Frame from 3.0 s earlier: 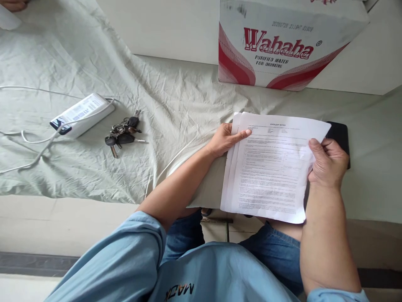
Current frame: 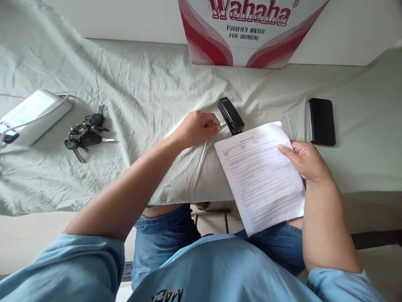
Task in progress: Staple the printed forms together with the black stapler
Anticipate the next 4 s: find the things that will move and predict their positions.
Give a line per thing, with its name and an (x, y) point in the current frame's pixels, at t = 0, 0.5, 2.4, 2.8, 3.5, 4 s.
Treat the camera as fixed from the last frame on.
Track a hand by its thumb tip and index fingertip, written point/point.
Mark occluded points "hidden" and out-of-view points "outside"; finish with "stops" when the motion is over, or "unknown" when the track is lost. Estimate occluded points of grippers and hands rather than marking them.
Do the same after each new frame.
stack of printed forms: (263, 176) (261, 177) (270, 173) (258, 156) (263, 150) (257, 143)
black stapler: (231, 115) (232, 116) (229, 111) (219, 98) stops
left hand: (218, 129)/(218, 131) (231, 137)/(245, 118) (227, 103)/(227, 104) unknown
right hand: (273, 146)/(276, 153) (270, 152)/(276, 159) (286, 153)/(288, 146) (279, 135)/(283, 133) (288, 128)/(294, 130) (281, 127)/(290, 123)

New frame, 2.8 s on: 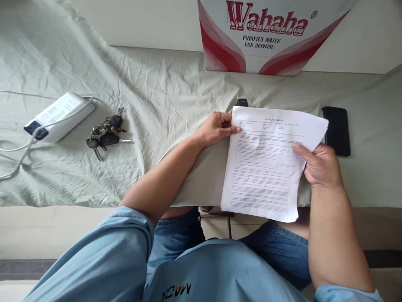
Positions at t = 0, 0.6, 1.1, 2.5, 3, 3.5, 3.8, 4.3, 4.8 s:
stack of printed forms: (267, 163) (272, 157) (267, 150) (292, 117) (287, 135) (281, 152) (268, 167) (264, 173) (264, 180)
right hand: (290, 142)/(294, 140) (301, 136)/(306, 137) (294, 135)/(302, 131) (298, 161)/(316, 148) unknown

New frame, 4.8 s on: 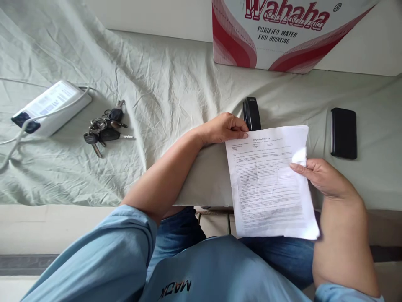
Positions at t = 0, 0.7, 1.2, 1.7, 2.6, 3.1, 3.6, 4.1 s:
stack of printed forms: (271, 181) (274, 179) (276, 182) (278, 175) (271, 154) (270, 148) (273, 152) (279, 75)
left hand: (246, 139)/(244, 140) (245, 142)/(243, 144) (239, 132)/(240, 128) (241, 127)/(256, 127) (258, 132)/(232, 128) (253, 111)/(243, 128) (253, 112)/(248, 122) (226, 81)/(227, 82)

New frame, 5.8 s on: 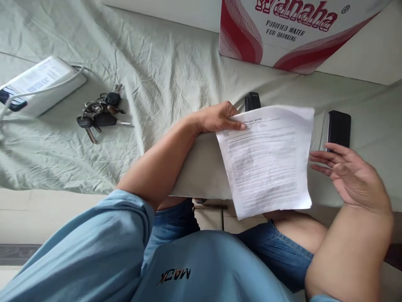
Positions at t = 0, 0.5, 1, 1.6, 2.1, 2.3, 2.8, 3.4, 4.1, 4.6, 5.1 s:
stack of printed forms: (267, 161) (256, 175) (263, 174) (266, 180) (273, 174) (274, 172) (273, 174) (276, 176) (273, 158) (272, 151) (268, 148)
black stapler: (252, 102) (252, 102) (252, 102) (252, 102) (252, 102) (258, 109) (262, 112) (257, 113) (253, 102) hidden hidden
left hand: (248, 135)/(234, 132) (243, 144)/(233, 142) (247, 133)/(240, 137) (242, 133)/(243, 133) (239, 123)/(246, 123) (245, 116)/(254, 108) (254, 134)/(258, 118) (254, 129)/(259, 119) (260, 129)/(242, 130) (250, 101)/(249, 118) (255, 115)/(245, 122)
right hand: (325, 161)/(323, 146) (288, 131)/(288, 135) (298, 129)/(309, 152) unknown

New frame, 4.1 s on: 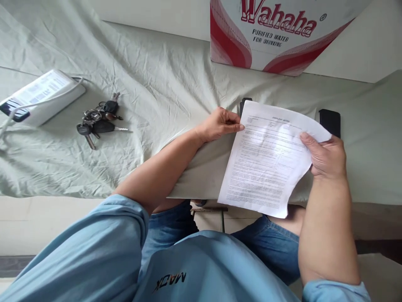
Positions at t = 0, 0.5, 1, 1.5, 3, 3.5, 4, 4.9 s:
stack of printed forms: (267, 157) (266, 150) (262, 148) (264, 137) (285, 116) (295, 124) (286, 121) (300, 132)
left hand: (251, 130)/(236, 131) (240, 104)/(242, 120) (246, 116)/(238, 124) (244, 109)/(241, 116) (230, 102)/(227, 106) (230, 128)/(225, 112) (239, 108)/(232, 116) (243, 122)/(234, 117)
right hand: (298, 134)/(304, 130) (302, 132)/(309, 132) (306, 125)/(312, 128) (302, 125)/(307, 127) unknown

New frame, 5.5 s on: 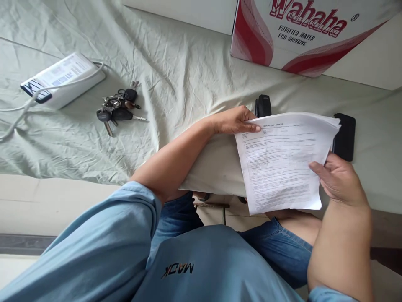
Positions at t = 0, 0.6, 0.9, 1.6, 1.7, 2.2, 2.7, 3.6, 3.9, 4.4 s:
stack of printed forms: (284, 162) (286, 155) (284, 172) (277, 187) (275, 184) (276, 184) (276, 182) (278, 187) (294, 191) (282, 155)
black stapler: (263, 106) (263, 106) (263, 106) (263, 116) (263, 115) (263, 115) (262, 115) (263, 118) (263, 119) hidden
left hand: (265, 137)/(252, 134) (272, 131)/(268, 129) unknown
right hand: (308, 162)/(307, 151) (315, 145)/(310, 146) (316, 146)/(306, 151) (297, 153)/(295, 161) (294, 149)/(295, 158) (297, 146)/(300, 154) (296, 146)/(298, 153) (298, 148)/(298, 151) (322, 154)/(325, 153) (317, 131)/(318, 132)

